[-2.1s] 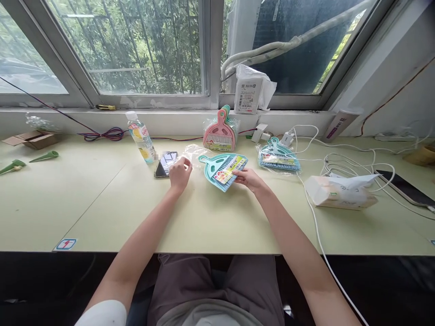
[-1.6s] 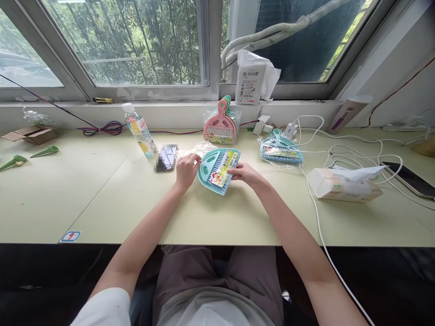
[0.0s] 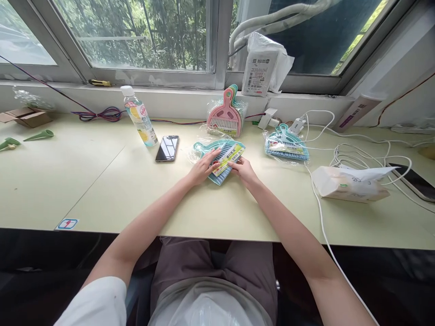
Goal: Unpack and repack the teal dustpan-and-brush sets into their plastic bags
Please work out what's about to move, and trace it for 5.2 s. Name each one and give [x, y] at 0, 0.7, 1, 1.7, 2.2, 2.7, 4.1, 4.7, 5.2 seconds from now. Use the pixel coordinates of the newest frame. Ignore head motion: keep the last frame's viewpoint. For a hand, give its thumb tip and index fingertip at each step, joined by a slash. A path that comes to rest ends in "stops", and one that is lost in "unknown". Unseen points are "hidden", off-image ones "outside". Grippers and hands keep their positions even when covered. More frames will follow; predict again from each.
teal dustpan-and-brush set: [222, 158] [223, 150] [228, 147] [226, 148] [229, 146] [230, 147] [226, 145] [230, 145] [231, 143]
clear plastic bag: [211, 152] [214, 140] [222, 138] [221, 140] [224, 138] [225, 139] [222, 140] [227, 144] [229, 142]
left hand: [220, 164]/[223, 151] [183, 142]/[186, 141] [213, 152]/[216, 151] [219, 163]/[212, 145] [223, 164]/[214, 142] [224, 164]/[214, 142] [221, 161]/[211, 142] [225, 162]/[219, 151] [217, 153]/[220, 149]
right hand: [228, 162]/[229, 157] [230, 158]/[232, 155] [231, 157]/[235, 155] [230, 159]/[235, 155] [244, 150]/[240, 152] [248, 148]/[241, 151] [231, 158]/[233, 152] [233, 157]/[237, 151] [233, 156]/[238, 149]

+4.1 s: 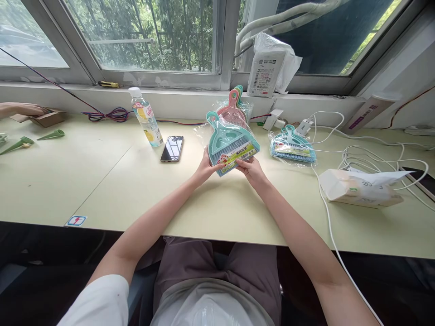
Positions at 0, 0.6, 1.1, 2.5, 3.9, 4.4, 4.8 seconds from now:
teal dustpan-and-brush set: [231, 146] [235, 146] [236, 144] [229, 147] [221, 149] [225, 151] [228, 150]
clear plastic bag: [228, 141] [233, 145] [234, 143] [227, 148] [220, 149] [224, 151] [227, 150]
left hand: [226, 163]/[216, 143] [231, 163]/[224, 152] [222, 154]/[225, 150] [196, 143]/[219, 145] [211, 158]/[213, 153] [217, 164]/[220, 160] [219, 164]/[222, 159]
right hand: [236, 159]/[239, 153] [238, 158]/[242, 152] [238, 157]/[243, 150] [233, 160]/[237, 154] [245, 154]/[241, 152] [246, 154]/[244, 154] [245, 153]/[252, 143]

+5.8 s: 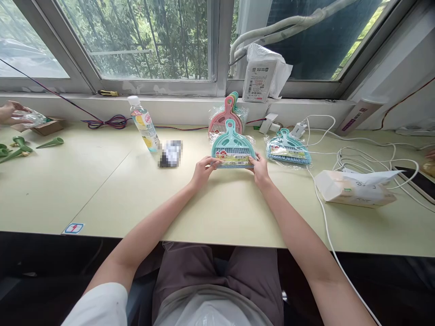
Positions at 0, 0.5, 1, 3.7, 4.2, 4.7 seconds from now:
teal dustpan-and-brush set: [232, 149] [227, 150] [229, 152] [291, 142] [289, 142] [286, 140]
clear plastic bag: [232, 149] [227, 150] [229, 151] [291, 142] [288, 141] [286, 140]
left hand: [220, 163]/[223, 162] [215, 162]/[212, 155] [218, 161]/[214, 158] [265, 143]/[267, 139] [282, 152]/[275, 142] [282, 154]/[278, 144]
right hand: [248, 156]/[250, 153] [243, 156]/[246, 154] [235, 160]/[247, 150] [302, 151]/[310, 146] [303, 148]/[310, 145] [306, 149]/[311, 145]

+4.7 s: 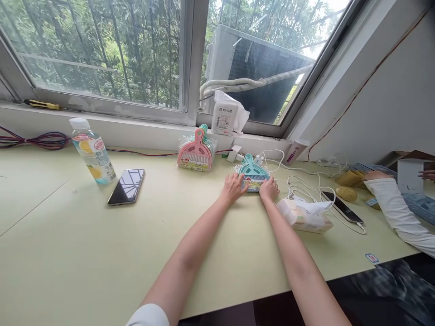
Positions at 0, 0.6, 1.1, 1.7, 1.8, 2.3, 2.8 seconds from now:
left hand: [249, 186]/[245, 176] [248, 193]/[250, 194] [249, 195]/[249, 196] [248, 195]/[252, 191] [247, 195]/[253, 189] [248, 195]/[248, 194] [239, 174]/[239, 176]
right hand: [267, 181]/[270, 177] [266, 181]/[269, 177] [276, 181]/[285, 175] [262, 181]/[274, 173] [260, 179]/[265, 172] [251, 176]/[247, 183] [253, 175]/[247, 181]

